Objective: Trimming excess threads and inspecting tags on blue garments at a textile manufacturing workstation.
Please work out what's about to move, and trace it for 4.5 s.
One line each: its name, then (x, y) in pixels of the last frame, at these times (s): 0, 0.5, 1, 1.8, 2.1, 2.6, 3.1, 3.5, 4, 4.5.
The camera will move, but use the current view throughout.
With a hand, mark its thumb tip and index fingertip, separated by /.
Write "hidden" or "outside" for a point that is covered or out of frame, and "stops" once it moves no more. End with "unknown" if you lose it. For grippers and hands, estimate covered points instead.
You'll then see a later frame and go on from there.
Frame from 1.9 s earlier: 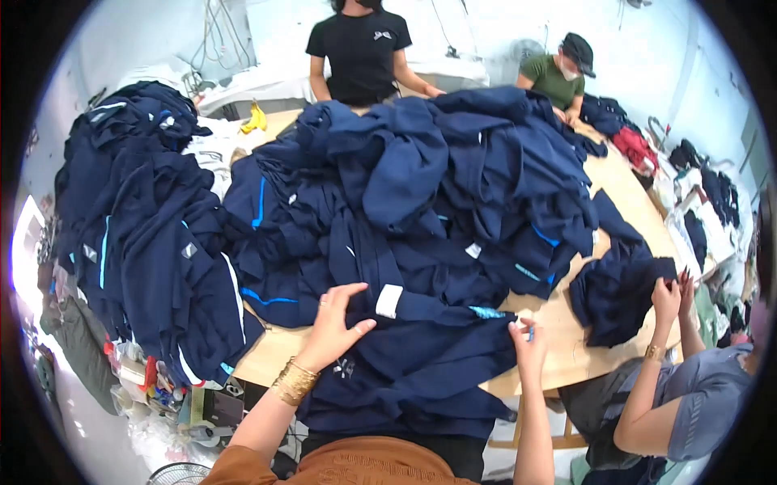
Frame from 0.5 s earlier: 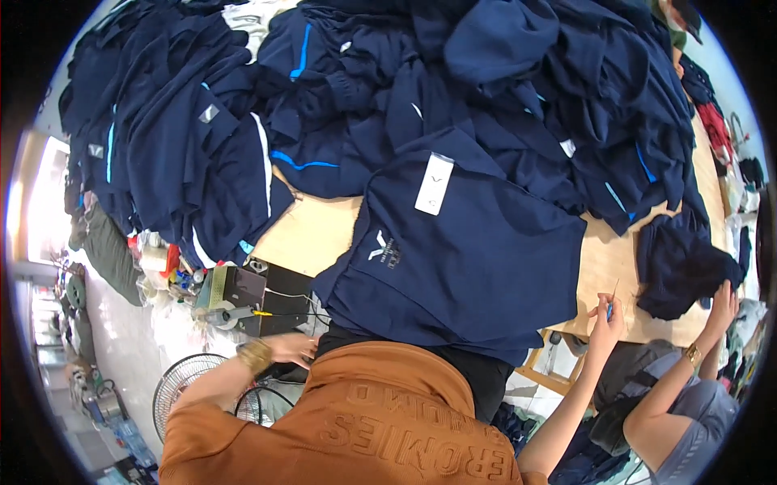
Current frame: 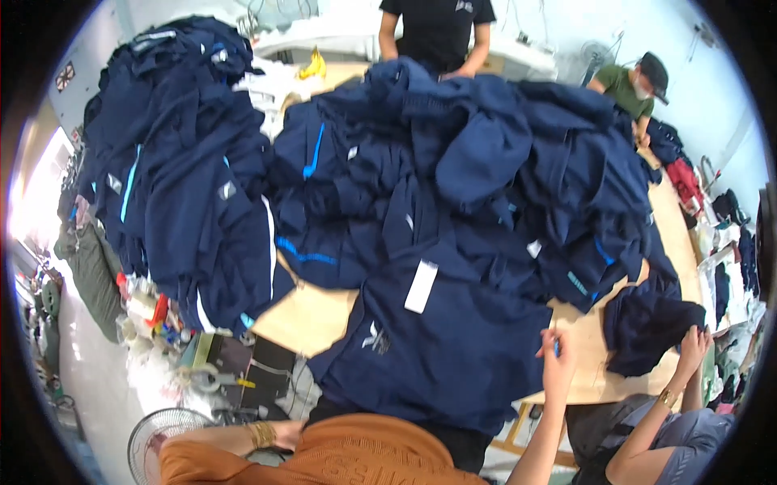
navy pants with light blue stripe: (437, 352) (437, 352) (437, 352) (437, 352) (440, 347) (448, 374) (467, 411) (477, 417) (436, 365) (435, 374)
blue thread snips: (556, 342) (550, 345) (541, 345) (537, 313) (536, 317) (581, 356) (608, 384) (623, 396) (563, 381) (537, 399)
left hand: (313, 411)/(322, 431) (306, 386)/(315, 404) (297, 401)/(301, 416) (438, 256)/(435, 235) (435, 270)/(428, 254) (410, 310)/(404, 298) (432, 391)/(461, 373) (412, 384)/(421, 379) (371, 361)/(375, 351) (389, 332)/(383, 308)
right hand: (544, 333)/(540, 336) (543, 338)/(541, 340) (535, 341)/(534, 340) (524, 316)/(534, 297) (527, 322)/(531, 316) (568, 359)/(578, 354) (588, 384)/(605, 378) (600, 404)/(619, 396) (556, 380)/(562, 373) (528, 400)/(530, 390)

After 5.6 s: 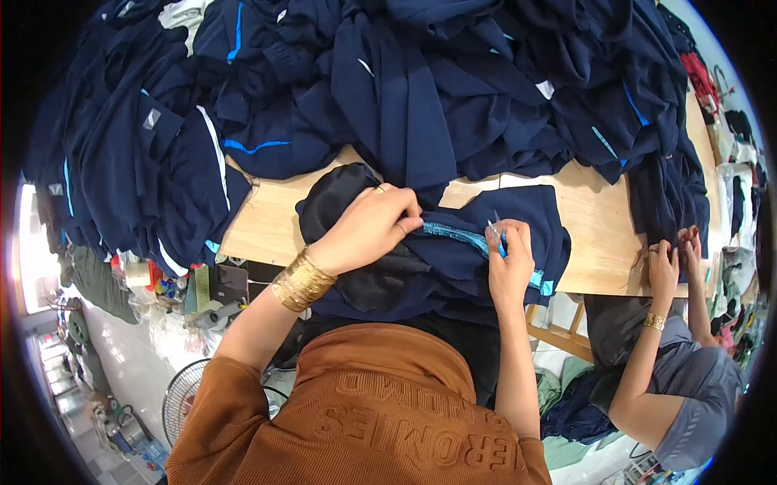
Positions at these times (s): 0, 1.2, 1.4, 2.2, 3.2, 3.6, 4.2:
navy pants with light blue stripe: (437, 255) (445, 257) (442, 258) (509, 329) (558, 389) (545, 385) (516, 398)
blue thread snips: (498, 239) (586, 231) (583, 234) stops
left hand: (416, 227)/(413, 216) (331, 195)/(323, 170) (325, 208)/(312, 184) (474, 302)/(525, 265) outside outside (569, 400)/(560, 396)
right hand: (492, 235)/(498, 233) (579, 237)/(595, 223) (578, 244)/(592, 228) (510, 344)/(537, 294) (595, 320)/(607, 297) (564, 318)/(574, 297) (525, 355)/(539, 340)

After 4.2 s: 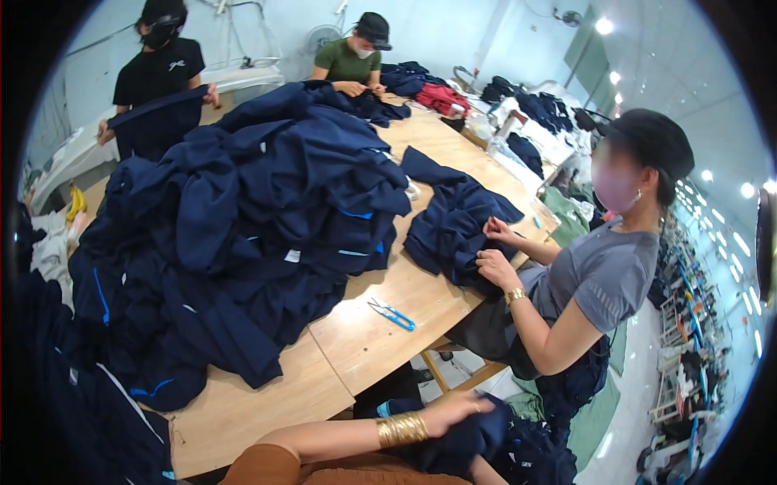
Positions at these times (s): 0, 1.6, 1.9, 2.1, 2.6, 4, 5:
navy pants with light blue stripe: (461, 439) (460, 430) (448, 406) (471, 412) (492, 375) (454, 404) (355, 373)
left hand: (488, 405)/(486, 409) (506, 476)/(501, 473) (465, 389)/(474, 392) (437, 360)/(448, 363) (492, 393)/(500, 375) (330, 402)/(329, 404) (265, 339)/(277, 338)
right hand: (441, 411)/(440, 396) (443, 413)/(437, 409) (478, 431)/(476, 434) (552, 420)/(554, 418) (536, 397)/(542, 382) (602, 393)/(597, 386) (457, 356)/(433, 349)

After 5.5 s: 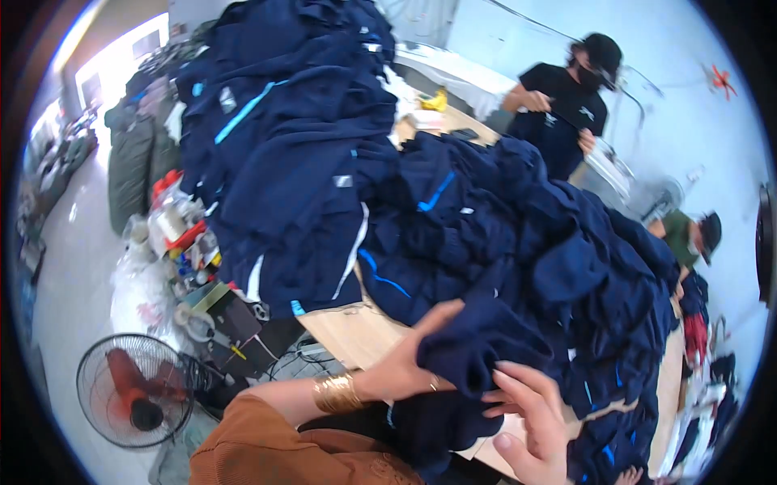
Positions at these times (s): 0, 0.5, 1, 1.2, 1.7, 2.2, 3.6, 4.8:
navy pants with light blue stripe: (467, 370) (219, 96) (253, 102) (251, 101) (280, 130) stops
navy pants with white stripe: hidden hidden hidden hidden hidden (472, 307) outside (516, 436)
left hand: (456, 388)/(456, 297) outside (319, 101)/(319, 72) (321, 100)/(320, 73) (432, 210)/(427, 201) (447, 244)/(435, 251) outside/(477, 479) (460, 315)/(437, 291)
right hand: (506, 424)/(506, 386) (511, 386)/(509, 375) (510, 430)/(510, 420) (507, 445)/(507, 437) (530, 456)/(546, 444) (527, 431)/(547, 423) (612, 479)/(612, 471) (602, 468)/(605, 468)

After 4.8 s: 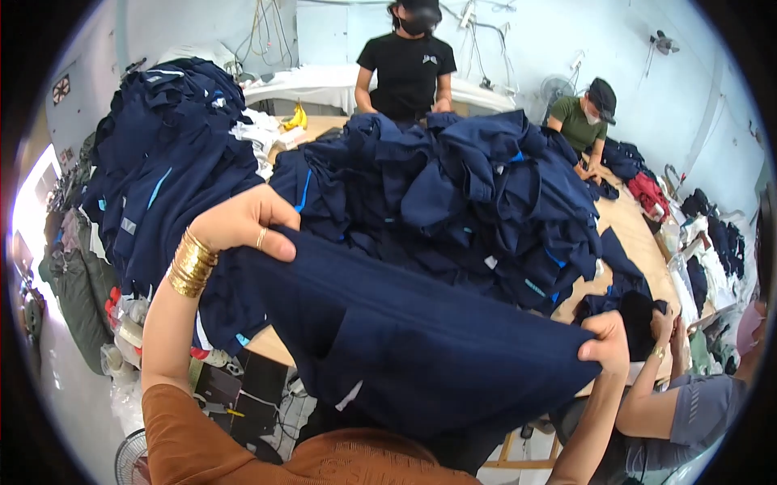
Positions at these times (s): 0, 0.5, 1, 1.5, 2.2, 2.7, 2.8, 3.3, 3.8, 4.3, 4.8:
blue thread snips: (526, 349) (526, 349) (526, 349) (526, 349) (526, 349) (526, 349) (526, 349) (542, 355) (508, 369) (506, 368) (513, 371)
navy pants with white stripe: (419, 352) (427, 337) (434, 338) (442, 363) (439, 343) (445, 346) stops
left hand: (296, 261)/(280, 253) (297, 232)/(277, 235) (306, 233)/(285, 235) (456, 336)/(460, 342) (479, 349)/(480, 346) (477, 353)/(480, 351) (477, 352)/(482, 350) (479, 352)/(481, 346) (483, 354)/(484, 346) stops
right hand: (577, 355)/(588, 353) (579, 329)/(581, 335) (567, 312)/(564, 327) (475, 309)/(478, 313) (484, 355)/(494, 344) (542, 352)/(550, 345) (532, 357)/(542, 347) (535, 365)/(536, 362) (493, 379)/(512, 374) (493, 378)/(511, 374) (501, 379)/(516, 376)

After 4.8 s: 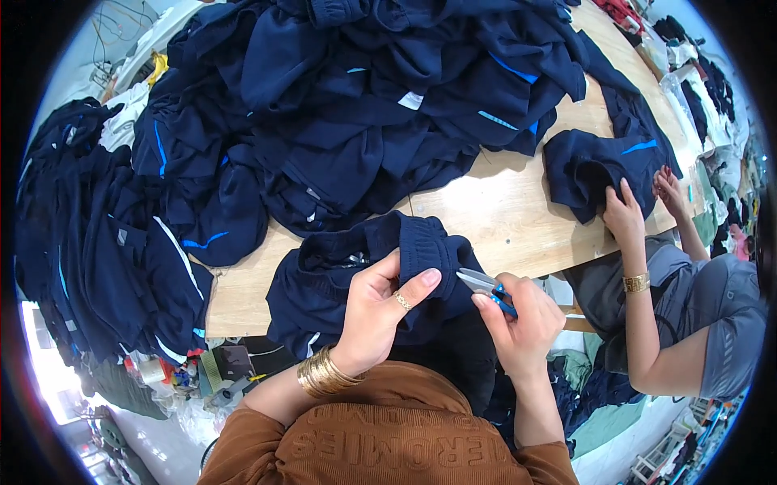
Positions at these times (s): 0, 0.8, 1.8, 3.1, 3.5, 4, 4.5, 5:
blue thread snips: (487, 290) (515, 278) (556, 213) (604, 217) (605, 217) (605, 217) (604, 223) (546, 245)
navy pants with white stripe: (370, 276) (375, 282) (362, 308) (349, 319) (348, 318) (353, 316) (354, 318) (395, 338)
left hand: (436, 274)/(439, 259) (436, 278)/(430, 285) (288, 294)/(296, 288) (197, 276)/(197, 276) (205, 277)/(205, 277) (212, 280)/(213, 278) (212, 281)/(214, 278) (360, 314)/(372, 275)
right hand: (474, 295)/(498, 285) (479, 290)/(501, 271) (531, 211)/(527, 218) (565, 243)/(572, 237) (570, 232)/(579, 239) (566, 236)/(575, 240) (564, 245)/(570, 247) (497, 284)/(506, 276)

